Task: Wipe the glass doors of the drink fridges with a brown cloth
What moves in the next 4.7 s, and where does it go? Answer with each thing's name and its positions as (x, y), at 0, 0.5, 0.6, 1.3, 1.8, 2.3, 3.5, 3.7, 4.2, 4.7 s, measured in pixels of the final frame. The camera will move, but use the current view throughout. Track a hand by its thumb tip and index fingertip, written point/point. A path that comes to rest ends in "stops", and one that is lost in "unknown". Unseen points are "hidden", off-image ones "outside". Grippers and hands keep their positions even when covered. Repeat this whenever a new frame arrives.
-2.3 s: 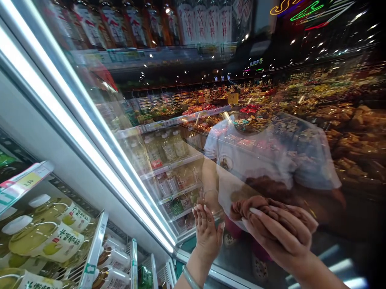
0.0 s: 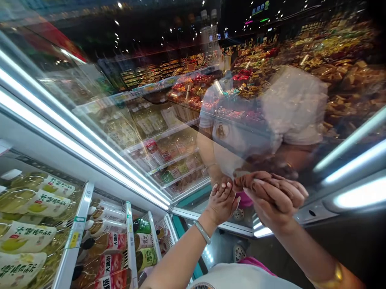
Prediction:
brown cloth: (265, 181) (249, 183) (233, 184) (256, 187) (272, 190) (291, 202) hidden hidden outside hidden
glass fridge door with green handle: (211, 140) (206, 139) (205, 139) (210, 143) (209, 135) (211, 126) (281, 137) (299, 132) (253, 208) hidden
left hand: (236, 200)/(236, 186) (214, 190)/(211, 179) (210, 189)/(206, 178) (231, 195)/(229, 181) (256, 202)/(245, 178) (282, 221)/(268, 194) unknown
right hand: (248, 192)/(249, 195) (238, 189)/(233, 191) (225, 191)/(221, 194) (246, 189)/(241, 192) (257, 196)/(253, 195) (280, 216)/(278, 218) unknown

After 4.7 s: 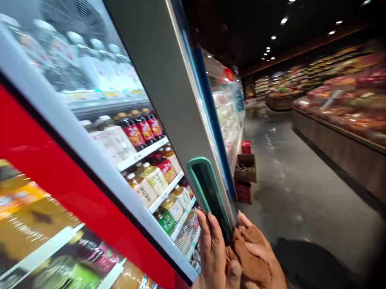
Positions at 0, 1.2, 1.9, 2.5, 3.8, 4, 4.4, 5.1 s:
brown cloth: (249, 250) (93, 165) (105, 150) (120, 162) (99, 101) (119, 107) (94, 81) (114, 83)
glass fridge door with green handle: (202, 153) (169, 150) (176, 149) stops
left hand: (233, 268)/(209, 218) (119, 194)/(81, 178) (139, 177)/(113, 161) (138, 186)/(123, 175) (116, 125)/(88, 96) (126, 127)/(98, 98) (114, 111)/(78, 67) (122, 96)/(115, 66)
right hand: (243, 267)/(244, 244) (92, 176)/(80, 162) (114, 159)/(100, 151) (132, 172)/(114, 173) (106, 115)/(88, 96) (114, 120)/(104, 101) (88, 88)/(73, 65) (119, 83)/(110, 70)

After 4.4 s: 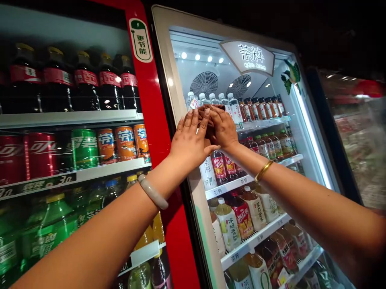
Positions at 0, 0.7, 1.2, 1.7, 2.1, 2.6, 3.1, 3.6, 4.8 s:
brown cloth: (210, 120) (222, 120) (235, 117) (233, 106) (222, 97) (237, 121) (253, 123) (266, 116) (272, 104)
left hand: (219, 147)/(206, 112) (224, 130)/(227, 106) (236, 118)/(238, 107) (236, 104)/(234, 95) (228, 99)/(224, 87) (241, 124)/(246, 113) (254, 121)/(255, 113) (268, 113)/(267, 105) (275, 105)/(277, 97)
right hand: (205, 126)/(201, 111) (227, 120)/(222, 110) (238, 108)/(232, 97) (242, 104)/(237, 93) (240, 105)/(237, 93) (241, 105)/(236, 93) (253, 106)/(245, 96) (268, 98)/(260, 91) (278, 96)/(276, 86)

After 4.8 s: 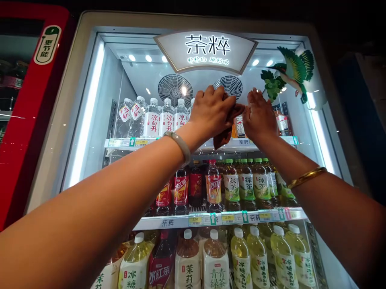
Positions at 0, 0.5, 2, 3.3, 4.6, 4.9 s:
brown cloth: (226, 119) (239, 109) (303, 152) (316, 202) (307, 217) (291, 198)
left hand: (231, 121)/(233, 108) (247, 114)/(248, 103) (313, 151)/(320, 141) (335, 204)/(331, 195) (323, 217)/(319, 206) (302, 197)/(302, 186)
right hand: (244, 106)/(246, 90) (258, 112)/(253, 97) (308, 134)/(301, 117) (325, 166)/(316, 145) (327, 172)/(320, 152) (318, 174)/(317, 153)

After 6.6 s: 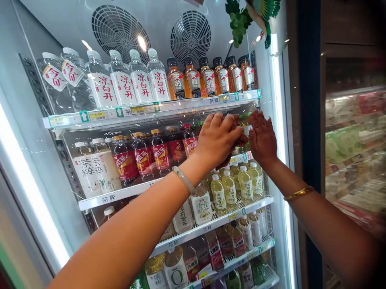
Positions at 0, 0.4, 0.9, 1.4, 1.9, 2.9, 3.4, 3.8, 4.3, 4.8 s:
brown cloth: (230, 140) (214, 131) (198, 136) (203, 147) (195, 161) (156, 165) (141, 166) (144, 172) (143, 189) (122, 197)
left hand: (240, 143)/(240, 134) (223, 135)/(224, 125) (207, 146)/(207, 133) (211, 154)/(210, 145) (201, 162)/(203, 154) (166, 173)/(164, 162) (143, 173)/(142, 159) (147, 181)/(146, 169) (143, 190)/(145, 183) (123, 199)/(120, 190)
right hand: (251, 131)/(249, 114) (228, 139)/(229, 117) (220, 143)/(224, 121) (220, 145)/(222, 124) (220, 145)/(221, 124) (172, 150)/(171, 125) (162, 157)/(156, 134) (160, 161)/(146, 141) (160, 161)/(148, 139) (160, 162)/(150, 139)

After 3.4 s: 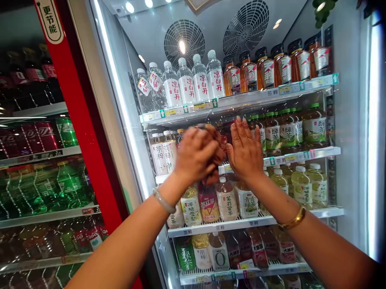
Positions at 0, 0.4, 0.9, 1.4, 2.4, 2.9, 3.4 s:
brown cloth: (212, 151) (214, 156) (215, 169) (199, 173) (162, 179) (149, 180) (167, 194)
left hand: (212, 157)/(215, 145) (215, 164)/(218, 154) (213, 171)/(218, 164) (197, 176)/(199, 168) (173, 187)/(171, 174) (161, 212)/(131, 184) (181, 232)/(165, 211)
right hand: (227, 145)/(232, 124) (225, 148)/(223, 129) (225, 149)/(222, 128) (224, 150)/(221, 129) (171, 186)/(159, 170) (153, 188)/(135, 182) (168, 200)/(162, 194)

